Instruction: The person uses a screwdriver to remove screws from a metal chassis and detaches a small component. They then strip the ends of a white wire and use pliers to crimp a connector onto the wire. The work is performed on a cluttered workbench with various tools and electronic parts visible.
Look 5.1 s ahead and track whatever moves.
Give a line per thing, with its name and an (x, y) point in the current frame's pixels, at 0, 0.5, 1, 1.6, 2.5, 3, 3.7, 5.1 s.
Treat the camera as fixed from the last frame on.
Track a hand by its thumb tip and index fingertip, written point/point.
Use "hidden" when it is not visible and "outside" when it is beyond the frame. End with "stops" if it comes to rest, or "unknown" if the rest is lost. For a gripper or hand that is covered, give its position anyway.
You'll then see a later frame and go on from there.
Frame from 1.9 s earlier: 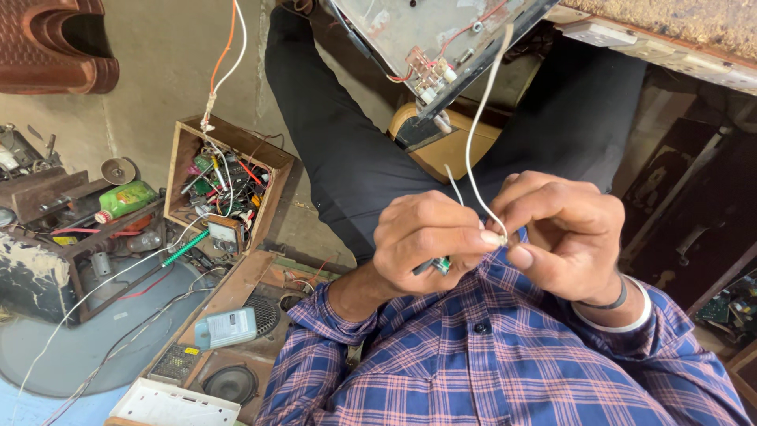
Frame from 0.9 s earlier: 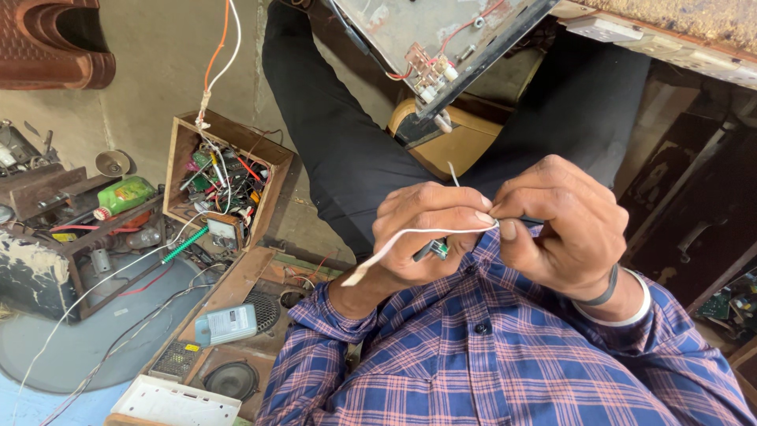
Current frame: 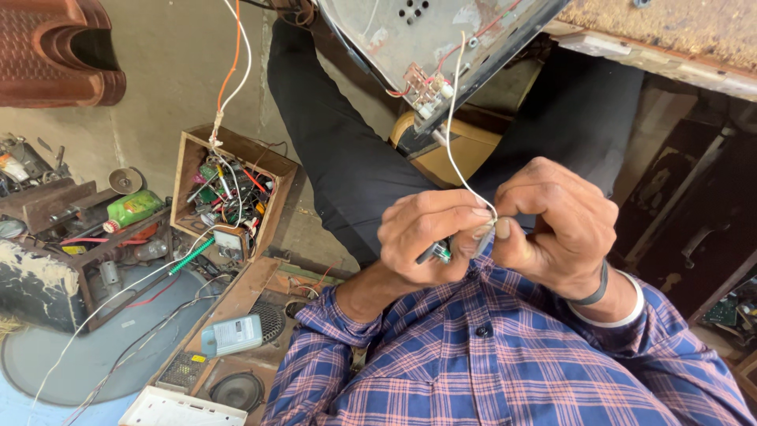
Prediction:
small circuit board with white lead: (438, 251) (437, 211) (438, 205) (440, 191) (459, 203) (469, 197) (508, 183) (497, 194)
pinkish-white ribbon wire: (450, 130) (542, 138) (495, 203) (504, 136) outside outside stops
left hand: (490, 220)/(479, 209) (480, 211)/(488, 205) (479, 202)/(489, 203) (485, 188)/(491, 186) (438, 184)/(466, 161) (439, 196)/(454, 130) (503, 197)/(504, 147) (499, 185)/(501, 151)
right hand: (488, 203)/(504, 204) (524, 201)/(522, 203) (587, 173)/(567, 186) (517, 190)/(524, 164) outside (482, 198)/(496, 188) (533, 198)/(531, 180) (599, 197)/(598, 176)

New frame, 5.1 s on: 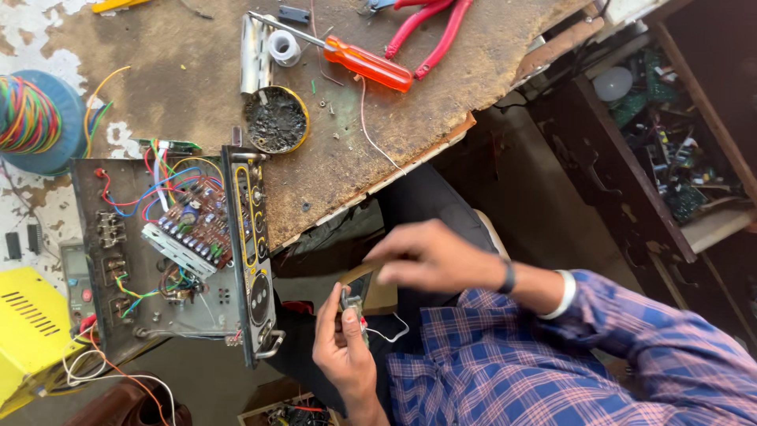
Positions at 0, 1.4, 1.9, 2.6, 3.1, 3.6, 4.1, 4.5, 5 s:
small circuit board with white lead: (354, 310) (397, 268) (400, 271) (399, 265) (411, 257) (388, 264) (375, 269) (365, 272) (364, 284)
wooden drawer of tools and parts: (556, 50) (548, 139) (544, 140) (547, 161) (544, 170) stops
left hand: (347, 307)/(336, 286) (395, 253)/(399, 234) (402, 258)/(402, 242) (400, 251)/(400, 237) (413, 241)/(414, 228) (388, 250)/(390, 237) (374, 255)/(375, 240) (364, 261)/(365, 247) (351, 271)/(360, 255)
right hand: (393, 268)/(387, 255) (604, 207)/(593, 221) (586, 182)/(603, 159) (530, 258)/(544, 245) (548, 245)/(551, 240) (480, 172)/(477, 145) (418, 100)/(401, 41) (461, 63)/(483, 37) unknown

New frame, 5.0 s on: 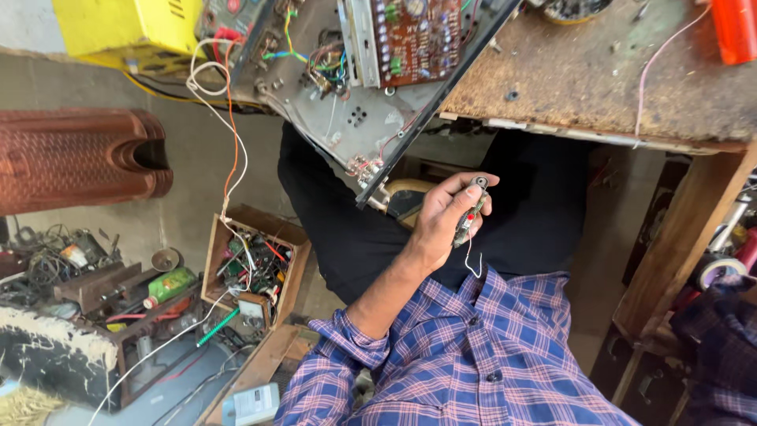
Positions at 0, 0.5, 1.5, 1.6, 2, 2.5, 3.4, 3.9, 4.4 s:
small circuit board with white lead: (472, 211) (444, 209) (453, 201) (452, 199) (436, 171) (446, 190) (440, 171) (437, 197) (443, 186)
red-handled needle-nose pliers: hidden hidden (463, 237) (460, 237) (467, 229) (486, 224) (471, 234) (455, 259) (457, 252)
left hand: (473, 190)/(491, 183) (436, 187)/(457, 175) (453, 205)/(457, 177) (453, 201)/(460, 176) (448, 197)/(474, 183) (449, 192)/(450, 172) (463, 201)/(464, 188) (428, 195)/(441, 175) (434, 192)/(453, 169)

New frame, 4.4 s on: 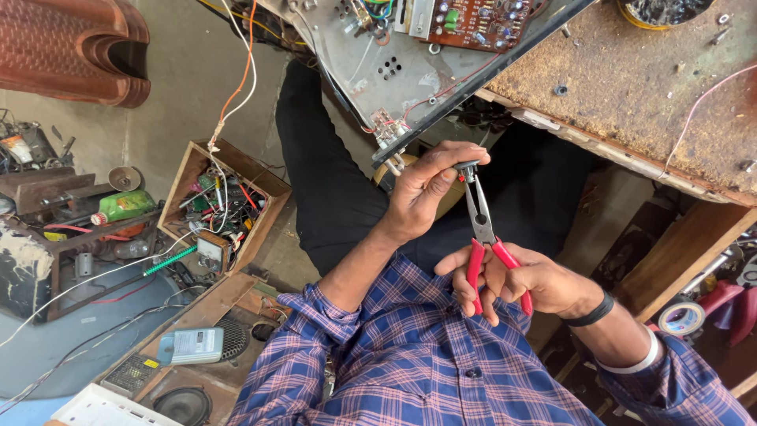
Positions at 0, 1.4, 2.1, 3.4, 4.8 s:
red-handled needle-nose pliers: (485, 237) (488, 237) (482, 238) (494, 250) (477, 247)
left hand: (454, 174)/(479, 155) (454, 178)/(476, 157) (448, 183)/(483, 154) (466, 191)/(481, 170) (452, 193)/(485, 166)
right hand: (513, 293)/(441, 267) (520, 294)/(473, 287) (511, 293)/(481, 275) (538, 303)/(500, 295) (505, 307)/(463, 288)

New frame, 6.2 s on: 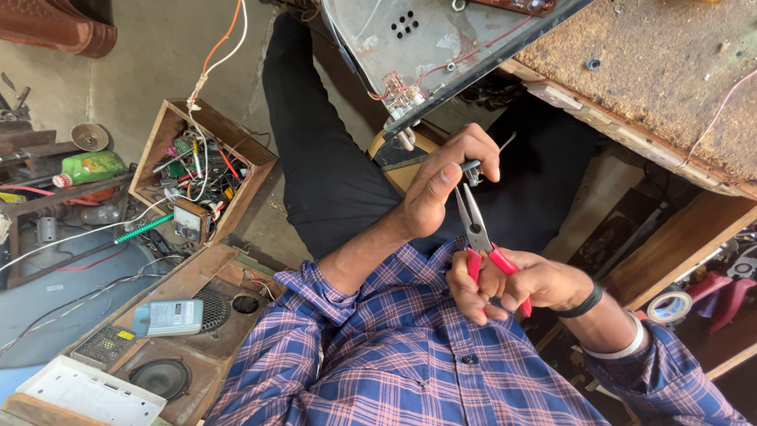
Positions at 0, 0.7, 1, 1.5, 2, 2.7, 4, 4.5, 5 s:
red-handled needle-nose pliers: (480, 244) (485, 241) (487, 240) (485, 225) (483, 238) (482, 242) (477, 241) (483, 228) (482, 239)
left hand: (448, 168)/(488, 174) (445, 163)/(485, 174) (447, 168)/(486, 175) (471, 169)/(483, 160) (446, 171)/(483, 176) (442, 172)/(479, 177) (445, 172)/(478, 181) (472, 169)/(478, 166) (453, 171)/(480, 176)
right hand: (517, 302)/(474, 285) (519, 299)/(470, 285) (518, 297)/(487, 282) (482, 266)/(476, 250) (509, 298)/(471, 284) (513, 299)/(474, 286) (506, 298)/(466, 286) (480, 270)/(474, 255) (517, 298)/(478, 282)

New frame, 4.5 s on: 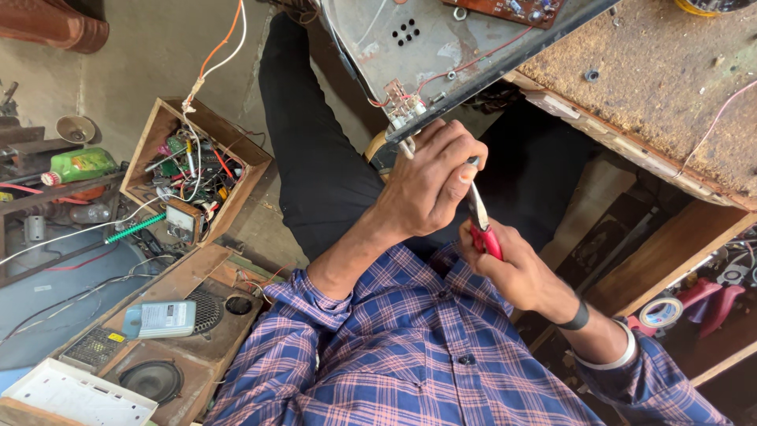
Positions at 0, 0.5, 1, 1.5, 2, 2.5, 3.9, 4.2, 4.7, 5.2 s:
small circuit board with white lead: (472, 161) (466, 168) (465, 171) (460, 176) (465, 186) (462, 191) (502, 195) (508, 208) (513, 195) (519, 198)
red-handled needle-nose pliers: (481, 225) (481, 238) (477, 237) (473, 238) (488, 250) (485, 256) outside stops
left hand: (471, 167)/(477, 163) (451, 170)/(479, 173) (457, 174)/(474, 176) (457, 179)/(465, 175) (483, 190)/(475, 185) (477, 199)/(471, 192) (503, 202)/(506, 162) (534, 226)/(509, 161) (508, 203)/(505, 178) (516, 209)/(517, 191)
right hand: (478, 267)/(472, 253) (516, 297)/(476, 281) (489, 294)/(472, 275) (471, 287)/(457, 271) (500, 305)/(484, 288) (504, 313)/(477, 298) (538, 228)/(554, 199) (520, 231)/(522, 210) (532, 217)/(531, 205) (532, 213)/(521, 210)

